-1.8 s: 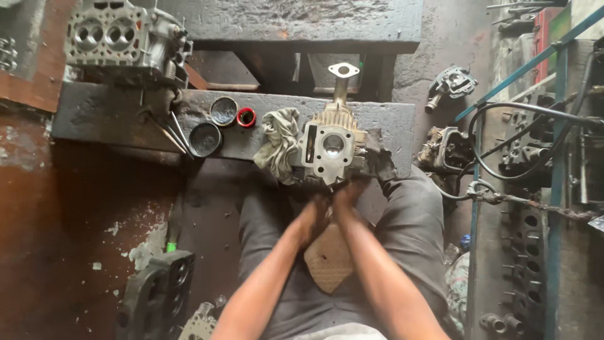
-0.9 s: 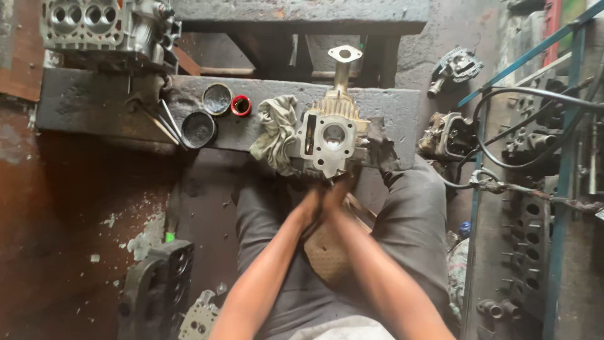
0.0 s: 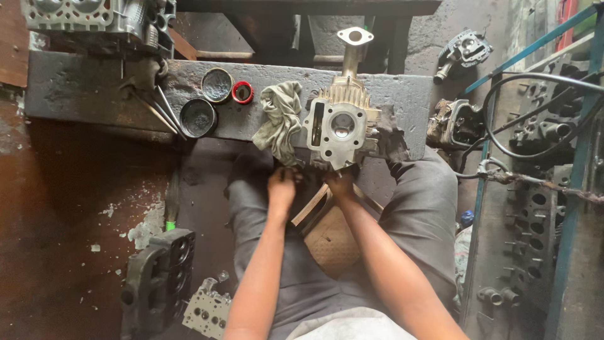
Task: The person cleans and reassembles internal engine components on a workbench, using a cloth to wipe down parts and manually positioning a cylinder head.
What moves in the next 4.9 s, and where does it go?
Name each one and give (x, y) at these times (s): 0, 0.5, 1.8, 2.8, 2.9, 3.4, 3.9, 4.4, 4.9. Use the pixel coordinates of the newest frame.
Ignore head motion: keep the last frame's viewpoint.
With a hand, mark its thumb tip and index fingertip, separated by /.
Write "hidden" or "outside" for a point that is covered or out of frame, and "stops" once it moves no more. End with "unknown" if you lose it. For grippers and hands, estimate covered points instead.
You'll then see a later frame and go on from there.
thin black rubber hose: hidden hidden hidden hidden (312, 197) (314, 218) (321, 208) (318, 197) (313, 188)
left hand: (289, 170)/(295, 171) (288, 172)/(285, 173) (274, 201)/(272, 203) (312, 205)/(312, 205) (315, 211)/(316, 209) (312, 236)/(320, 228) (304, 240)/(312, 231) (288, 222)/(290, 211) (286, 209)/(282, 196)
right hand: (326, 173)/(327, 172) (325, 185)/(332, 187) (320, 284)/(331, 277) (327, 206)/(330, 210) (327, 198)/(332, 196) (319, 199)/(314, 192) (339, 186)/(339, 169) (363, 177)/(356, 167) (363, 178)/(363, 162)

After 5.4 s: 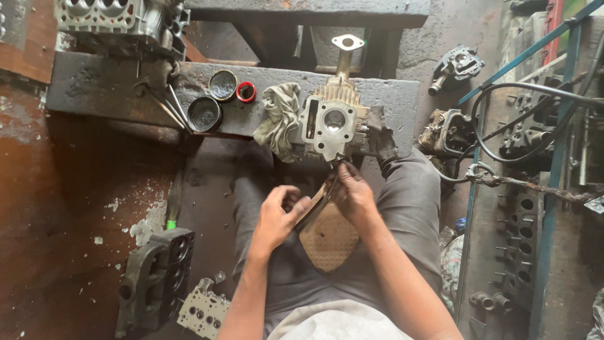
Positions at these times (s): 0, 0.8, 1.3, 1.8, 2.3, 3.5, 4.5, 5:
left hand: (310, 202)/(299, 193) (350, 165)/(338, 125) (342, 158)/(337, 127) (343, 157)/(337, 130) (345, 158)/(340, 131) (310, 175)/(323, 175) (322, 166)/(331, 167) (325, 174)/(331, 174)
right hand: (344, 167)/(340, 165) (333, 167)/(338, 166) (330, 162)/(333, 159) (330, 162)/(332, 157) (334, 167)/(339, 159) (351, 162)/(346, 157) (308, 195)/(304, 191) (318, 187)/(315, 183)

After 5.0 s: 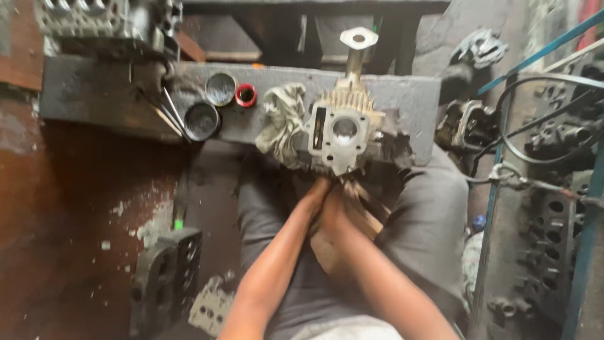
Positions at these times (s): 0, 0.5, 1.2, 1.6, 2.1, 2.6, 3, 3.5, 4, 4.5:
left hand: (334, 174)/(340, 173) (336, 179)/(345, 172) (334, 167)/(342, 161) (334, 176)/(343, 169) (330, 171)/(337, 165) (329, 168)/(337, 163) (334, 176)/(344, 173) (342, 215)/(345, 198) (382, 144)/(319, 85) (381, 147)/(321, 85)
right hand: (327, 188)/(323, 184) (354, 164)/(351, 160) (328, 188)/(325, 183) (346, 172)/(343, 168) (324, 187)/(322, 183) (314, 195)/(311, 190) (350, 168)/(348, 164) (372, 156)/(370, 152) (344, 166)/(339, 165) (347, 173)/(341, 167)

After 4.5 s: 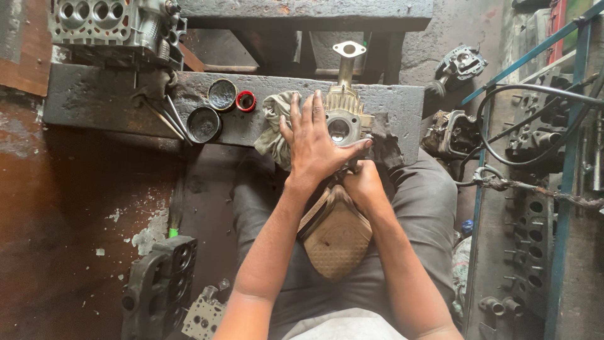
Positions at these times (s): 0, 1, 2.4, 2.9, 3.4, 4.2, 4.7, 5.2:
small finned cylinder head with intake pipe: (339, 127) (326, 148) (325, 134) stops
left hand: (370, 146)/(315, 91) (334, 74)/(318, 58) (306, 187)/(320, 178) (318, 187)/(320, 190) (340, 180)/(319, 134) (337, 172)/(324, 135) stops
right hand: (340, 174)/(334, 168) (329, 192)/(332, 188) (327, 180)/(320, 184) (330, 180)/(328, 168) (335, 171)/(326, 177) (325, 171)/(323, 169) (329, 170)/(325, 168) (332, 172)/(327, 167)

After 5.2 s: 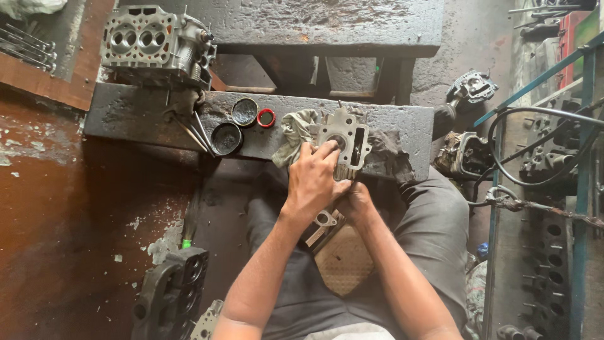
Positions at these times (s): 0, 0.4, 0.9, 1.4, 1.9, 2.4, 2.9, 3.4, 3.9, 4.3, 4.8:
left hand: (347, 182)/(336, 149) (348, 181)/(329, 138) (347, 183)/(315, 134) (346, 182)/(314, 136) (341, 181)/(304, 142) (338, 177)/(327, 143) (339, 169)/(303, 131) (340, 173)/(324, 138) (311, 157)/(294, 130) (303, 150)/(298, 137) (291, 145)/(272, 137)
right hand: (340, 184)/(334, 180) (341, 203)/(345, 189) (345, 195)/(339, 188) (341, 195)/(335, 190) (332, 189)/(334, 182) (337, 194)/(331, 181) (334, 186)/(331, 177) (332, 190)/(322, 177) (330, 188)/(335, 176) (331, 196)/(332, 179) (333, 198)/(334, 180)

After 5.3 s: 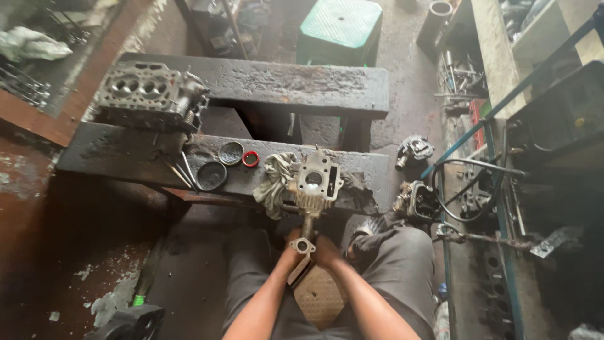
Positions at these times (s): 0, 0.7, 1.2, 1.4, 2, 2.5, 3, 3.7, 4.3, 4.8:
left hand: (316, 234)/(309, 225) (318, 244)/(318, 240) (315, 250)/(318, 248) (312, 225)/(314, 224) (310, 237)/(315, 240) (309, 236)/(315, 239) (313, 247)/(315, 247) (314, 233)/(317, 231) (243, 184)/(225, 162) (239, 183)/(230, 154)
right hand: (310, 249)/(311, 242) (329, 223)/(324, 220) (339, 216)/(337, 213) (297, 248)/(295, 244) (333, 209)/(332, 207) (337, 210)/(336, 209) (325, 215)/(325, 214) (311, 225)/(313, 224) (325, 223)/(323, 222) (320, 232)/(322, 222)

